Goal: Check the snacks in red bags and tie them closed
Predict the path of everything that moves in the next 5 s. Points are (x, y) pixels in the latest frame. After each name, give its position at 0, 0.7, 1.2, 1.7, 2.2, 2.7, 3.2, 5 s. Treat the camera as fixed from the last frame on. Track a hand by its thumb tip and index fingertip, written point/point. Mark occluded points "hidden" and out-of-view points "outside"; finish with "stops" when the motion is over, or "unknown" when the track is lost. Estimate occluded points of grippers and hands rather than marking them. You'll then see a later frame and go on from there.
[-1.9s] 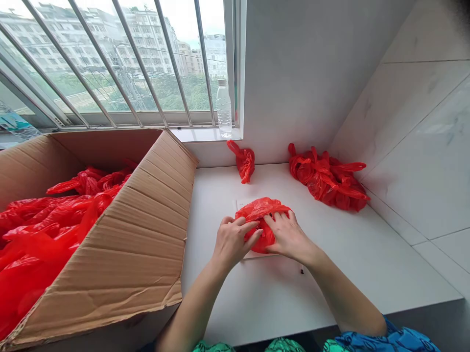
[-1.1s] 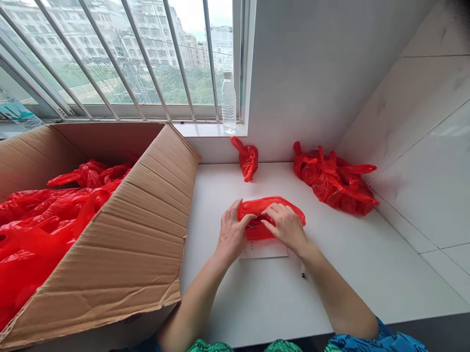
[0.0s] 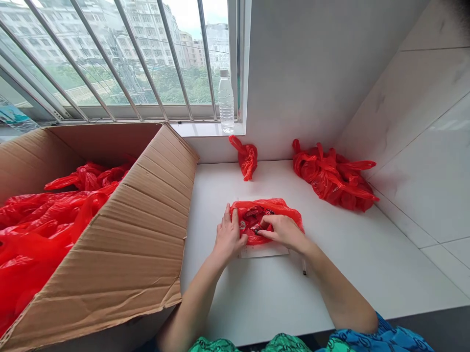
left hand: (241, 233)/(237, 208) (239, 227)/(238, 201) (246, 219)/(243, 209) (244, 228)/(237, 202) (241, 229)/(236, 202) (243, 229)/(240, 200) (243, 233)/(247, 203) (262, 227)/(258, 237)
right hand: (259, 229)/(263, 232) (257, 213)/(252, 209) (264, 209)/(260, 213) (269, 216)/(265, 214) (255, 226)/(248, 219) (270, 217)/(258, 209) (272, 220)/(273, 211) unknown

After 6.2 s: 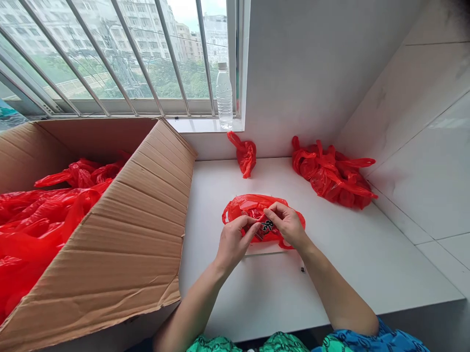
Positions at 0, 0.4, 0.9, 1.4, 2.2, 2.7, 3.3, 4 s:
red snack packet with black character: (266, 224) (265, 219) (264, 219) (265, 213) hidden hidden hidden hidden
left hand: (260, 224)/(259, 227) (255, 220)/(255, 225) (263, 226)/(260, 214) (255, 230)/(254, 232) (245, 231)/(251, 216) (250, 221)/(251, 222) (243, 222)/(248, 220) (258, 225)/(259, 216)
right hand: (265, 210)/(270, 219) (274, 204)/(271, 215) (274, 208)/(269, 217) (277, 208)/(269, 204) (263, 230)/(262, 223) (261, 227)/(254, 220) (260, 227)/(252, 227) (263, 216)/(266, 221)

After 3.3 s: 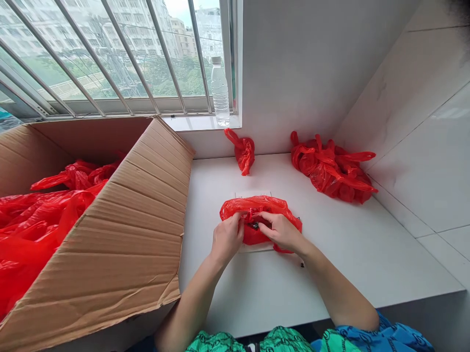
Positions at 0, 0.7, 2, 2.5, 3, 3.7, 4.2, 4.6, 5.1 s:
red plastic bag of snacks: (258, 218) (257, 219) (257, 219) (259, 221) (262, 219) (280, 213) (278, 238) (268, 229) (264, 226)
left hand: (242, 220)/(247, 217) (256, 222)/(257, 213) (255, 224)/(256, 215) (244, 214)/(246, 207) (228, 211)/(224, 199) (214, 165)/(200, 145) (266, 178)/(267, 154) (264, 195)/(263, 177) (256, 188)/(261, 175)
right hand: (259, 225)/(251, 225) (261, 213)/(265, 218) (270, 219)/(264, 217) (277, 208)/(271, 203) (295, 258)/(289, 257) (357, 142)/(339, 142) (266, 185)/(260, 179) (272, 170)/(263, 176) (279, 175)/(274, 173)

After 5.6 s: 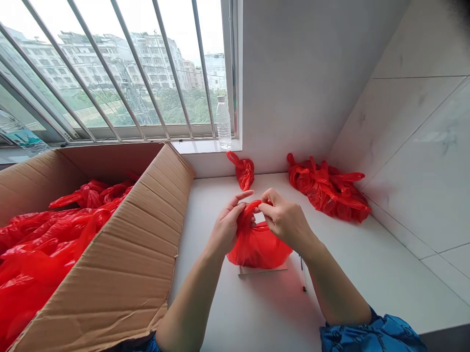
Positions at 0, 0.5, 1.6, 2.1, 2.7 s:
red plastic bag of snacks: (258, 243) (255, 244) (265, 224) (261, 233) (259, 234)
left hand: (248, 202)/(253, 193) (256, 209)/(255, 200) (235, 201)/(232, 196) (258, 218)/(261, 220) (258, 224)/(260, 216)
right hand: (268, 208)/(260, 216) (266, 210)/(259, 212) (286, 216)/(284, 202) (263, 237)/(258, 212) (263, 238)/(259, 215)

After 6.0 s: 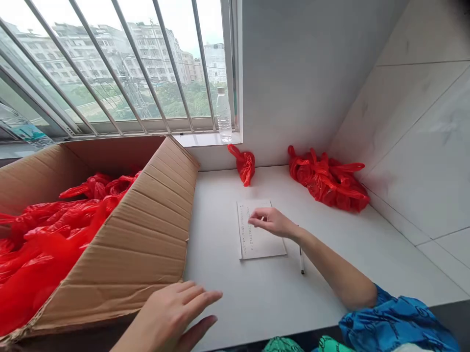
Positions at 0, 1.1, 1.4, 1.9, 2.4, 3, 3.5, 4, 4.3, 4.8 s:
red plastic bag of snacks: (245, 165) (251, 167) (252, 167) (249, 220) (244, 219) (249, 224) (251, 227) (252, 228) (251, 223) (253, 235)
left hand: (210, 317)/(218, 301) (249, 290)/(252, 294) (249, 290)/(252, 295) (248, 259)/(253, 260) (240, 221)/(246, 215) (225, 213)/(227, 206) (241, 218)/(244, 219) (240, 219)/(245, 218) (219, 212)/(217, 204) (231, 247)/(232, 259)

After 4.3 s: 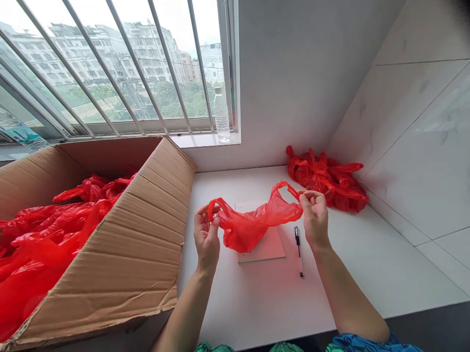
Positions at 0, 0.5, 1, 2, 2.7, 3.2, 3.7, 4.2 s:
red plastic bag of snacks: (248, 227) (251, 239) (250, 224) (251, 226) (257, 222) (250, 226) stops
left hand: (216, 216)/(215, 208) (228, 253)/(229, 265) (256, 243)/(249, 256) (243, 225)/(245, 220) (238, 217)/(236, 208) (240, 219)/(238, 210) (239, 218)/(242, 213) (246, 222)/(244, 213)
right hand: (305, 197)/(306, 196) (263, 241)/(259, 233) (258, 226)/(252, 226) (251, 230)/(253, 229) (258, 217)/(255, 211) (255, 223)/(255, 212) (257, 216)/(255, 213) (262, 210)/(260, 214)

